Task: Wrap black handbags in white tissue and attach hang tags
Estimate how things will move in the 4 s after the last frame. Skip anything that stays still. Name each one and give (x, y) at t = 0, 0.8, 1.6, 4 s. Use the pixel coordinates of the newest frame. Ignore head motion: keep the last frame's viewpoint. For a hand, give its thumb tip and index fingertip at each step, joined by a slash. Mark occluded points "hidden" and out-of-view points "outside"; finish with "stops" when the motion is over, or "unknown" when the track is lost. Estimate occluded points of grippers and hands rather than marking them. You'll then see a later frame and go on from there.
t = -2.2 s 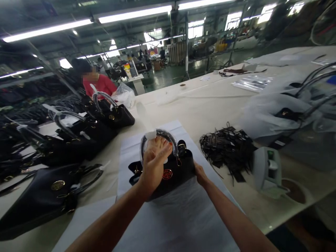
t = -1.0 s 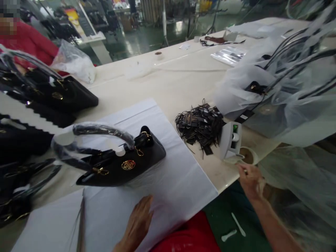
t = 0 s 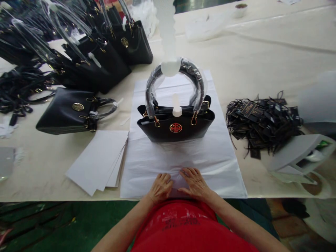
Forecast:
black handbag with gold emblem: (176, 125) (176, 125) (168, 134) (181, 135)
white tissue sheet: (181, 157) (176, 151) (173, 171) (181, 137)
left hand: (170, 186)/(171, 185) (175, 128)/(172, 118) (171, 150)/(175, 147) (191, 144)/(192, 139)
right hand: (179, 190)/(179, 173) (187, 129)/(183, 129) (176, 107)/(181, 106) (182, 92)/(180, 98)

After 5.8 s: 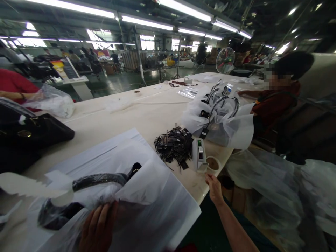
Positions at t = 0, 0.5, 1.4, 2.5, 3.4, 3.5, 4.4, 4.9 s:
black handbag with gold emblem: (100, 206) (98, 209) (94, 210) (101, 199) (95, 207) stops
white tissue sheet: (123, 203) (111, 215) (100, 215) (114, 201) (99, 217) stops
left hand: (106, 221)/(116, 207) (106, 223)/(115, 205) (100, 225)/(110, 210) (103, 224)/(113, 210) (151, 231)/(152, 228) (147, 239)/(148, 234) outside/(134, 247) outside

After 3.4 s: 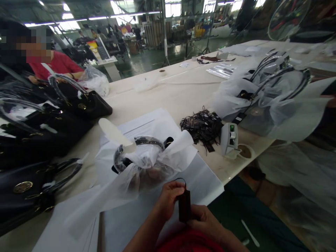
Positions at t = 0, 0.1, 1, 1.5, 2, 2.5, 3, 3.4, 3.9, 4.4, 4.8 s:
black hang tag with string: (184, 206) (182, 208) (166, 206) (160, 221) (163, 216) (162, 215) (162, 217) (161, 221) (160, 221) (158, 219) (159, 218)
left hand: (186, 190)/(185, 189) (183, 195)/(183, 192) (167, 200)/(172, 198) (163, 199)/(167, 201) (160, 196)/(163, 200) (163, 200)/(165, 201) (162, 203)/(165, 203) (162, 204)/(164, 205) (162, 204)/(163, 206) (162, 201)/(164, 202) (162, 200)/(162, 205)
right hand: (186, 223)/(185, 224) (186, 226)/(185, 227) (165, 205)/(164, 209) (162, 209)/(163, 213) (163, 199)/(167, 209) (162, 199)/(167, 210) (162, 201)/(167, 213) stops

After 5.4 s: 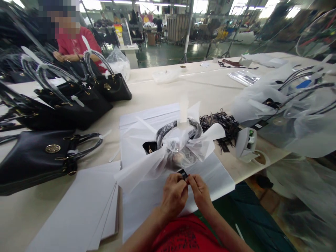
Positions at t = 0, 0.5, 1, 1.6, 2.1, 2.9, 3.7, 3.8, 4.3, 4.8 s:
black hang tag with string: (182, 175) (180, 189) (174, 169) (172, 163) (177, 166) (172, 181) (167, 184) (170, 173) (168, 161) (168, 161)
left hand: (185, 186)/(187, 191) (164, 164)/(161, 155) (155, 151)/(159, 150) (156, 144)/(156, 144) (148, 146)/(147, 146) (164, 168)/(166, 170) (164, 174)/(160, 174) (161, 176)/(158, 176) (166, 185)/(168, 175) (163, 176)/(167, 172)
right hand: (190, 176)/(187, 182) (183, 157)/(181, 164) (165, 141)/(165, 145) (161, 144)/(162, 148) (167, 155)/(167, 153) (171, 166)/(169, 157) (167, 184)/(165, 182) (168, 176)/(167, 174) (166, 163)/(167, 163) (163, 176)/(161, 177)

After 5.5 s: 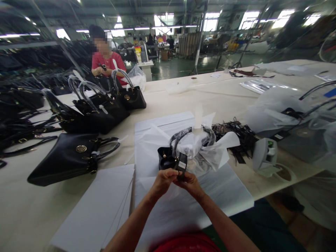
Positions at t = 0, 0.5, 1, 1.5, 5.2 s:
black hang tag with string: (182, 165) (180, 162) (169, 201) (192, 187) hidden
black handbag with gold emblem: (67, 157) (67, 157) (67, 157) (67, 157) (72, 149)
left hand: (177, 176)/(181, 175) (172, 174)/(178, 173) (160, 216)/(166, 213) (180, 202)/(183, 197) (121, 143)/(119, 145)
right hand: (174, 182)/(174, 179) (179, 179)/(184, 184) (184, 168)/(186, 167) (192, 174)/(191, 177) unknown

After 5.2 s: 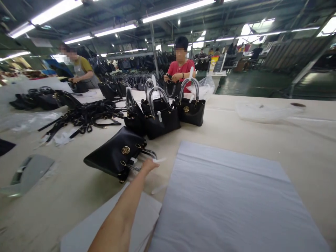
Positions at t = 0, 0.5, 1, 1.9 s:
black handbag with gold emblem: (116, 154) (126, 156) outside outside
left hand: (159, 161)/(155, 161) (94, 95)/(88, 104) unknown

